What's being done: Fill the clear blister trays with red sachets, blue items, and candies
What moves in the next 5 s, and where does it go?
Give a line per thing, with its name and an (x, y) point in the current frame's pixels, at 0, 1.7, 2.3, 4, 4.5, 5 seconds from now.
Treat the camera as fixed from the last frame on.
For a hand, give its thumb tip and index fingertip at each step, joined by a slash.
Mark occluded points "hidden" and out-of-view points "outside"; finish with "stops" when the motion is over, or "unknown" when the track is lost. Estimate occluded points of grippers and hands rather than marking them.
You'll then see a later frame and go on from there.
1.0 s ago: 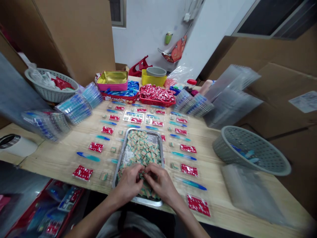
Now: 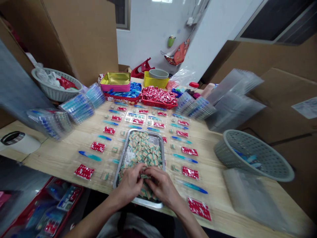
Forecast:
small stack of green-and-tan candies: (144, 173) (99, 129) (96, 128) stops
left hand: (139, 179)/(147, 169) (118, 178)/(121, 174) (121, 175)/(123, 172) (128, 173)/(128, 171) (125, 170)/(128, 169) (129, 168)/(134, 167)
right hand: (147, 179)/(141, 176) (98, 127)/(98, 129) (139, 148)/(137, 150) unknown

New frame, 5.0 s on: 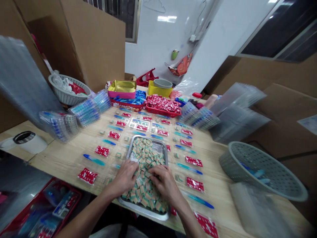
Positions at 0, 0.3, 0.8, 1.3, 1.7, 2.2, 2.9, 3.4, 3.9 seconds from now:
small stack of green-and-tan candies: hidden (138, 173) (137, 177) (129, 180) (134, 178) (150, 182) stops
left hand: (134, 174)/(139, 174) (134, 176)/(137, 174) (135, 182)/(136, 179) (127, 183)/(131, 181) (134, 182)/(137, 180) (144, 188)/(150, 183) (144, 186)/(149, 184) (143, 190)/(149, 186) (143, 189)/(147, 186)
right hand: (152, 175)/(149, 176) (148, 179)/(146, 180) (145, 178)/(143, 179) (139, 170)/(139, 171) (146, 172)/(143, 171) (159, 189)/(150, 182) (156, 189)/(154, 188) (154, 191)/(150, 184) (154, 191)/(149, 184)

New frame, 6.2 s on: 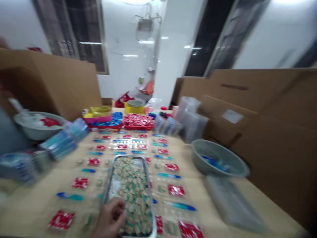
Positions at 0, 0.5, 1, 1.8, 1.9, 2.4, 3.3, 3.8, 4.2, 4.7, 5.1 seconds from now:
small stack of green-and-tan candies: hidden (94, 167) (68, 179) (66, 182) stops
small stack of green-and-tan candies: hidden hidden hidden hidden hidden hidden hidden (122, 202) (113, 208) stops
left hand: (126, 212)/(125, 211) (112, 218)/(113, 219) (84, 226)/(97, 222) (90, 230)/(94, 226) (90, 232)/(92, 228) (96, 219)/(98, 220) (120, 197)/(123, 198) (120, 207)/(121, 205) (112, 211)/(115, 212) stops

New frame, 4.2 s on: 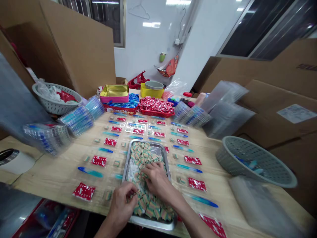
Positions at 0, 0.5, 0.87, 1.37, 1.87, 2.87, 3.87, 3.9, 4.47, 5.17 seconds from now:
left hand: (134, 196)/(137, 197) (133, 195)/(137, 197) (132, 195)/(136, 197) (133, 195)/(137, 195) (141, 197)/(143, 198) unknown
right hand: (148, 178)/(143, 177) (145, 175)/(142, 175) (145, 173)/(142, 174) (146, 179)/(141, 180) (154, 192)/(151, 193) unknown

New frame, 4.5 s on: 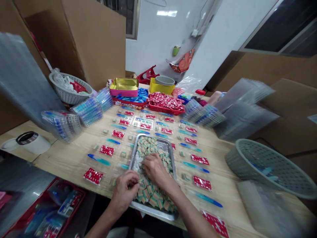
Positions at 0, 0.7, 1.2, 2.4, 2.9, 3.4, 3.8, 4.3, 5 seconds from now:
small stack of green-and-tan candies: (137, 180) (141, 185) (141, 186) (95, 164) (78, 172) (78, 171) stops
left hand: (137, 185)/(140, 183) (136, 189)/(140, 185) (138, 191)/(143, 190) (87, 182)/(90, 181) (59, 177)/(69, 171) (60, 176)/(69, 171) (63, 174)/(69, 170) (134, 178)/(135, 170) (144, 184)/(146, 183)
right hand: (146, 165)/(143, 169) (146, 190)/(141, 183) (147, 189)/(143, 190) (97, 164)/(96, 166) (80, 167)/(80, 171) (78, 168)/(80, 170) (90, 162)/(91, 165) (160, 180)/(161, 185) (157, 191)/(153, 187)

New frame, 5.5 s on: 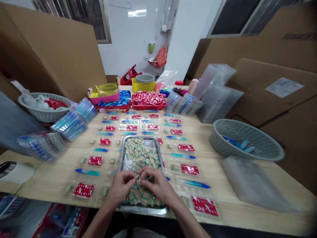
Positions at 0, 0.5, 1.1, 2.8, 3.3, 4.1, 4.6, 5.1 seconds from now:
small stack of green-and-tan candies: (138, 177) (137, 180) (134, 177) (129, 177) (136, 175) (126, 177) (131, 175) (135, 180)
left hand: (137, 179)/(139, 180) (138, 186)/(138, 181) (134, 179)/(133, 177) (134, 175)/(132, 173) (136, 176)/(136, 173) (128, 179)/(127, 175) (133, 178)/(133, 175) (137, 184)/(134, 179)
right hand: (143, 182)/(143, 184) (141, 181)/(139, 182) (140, 181)/(139, 182) (143, 159)/(141, 161) (138, 174)/(138, 176) (136, 159)/(135, 162) (136, 176)/(136, 181) (136, 179)/(138, 179)

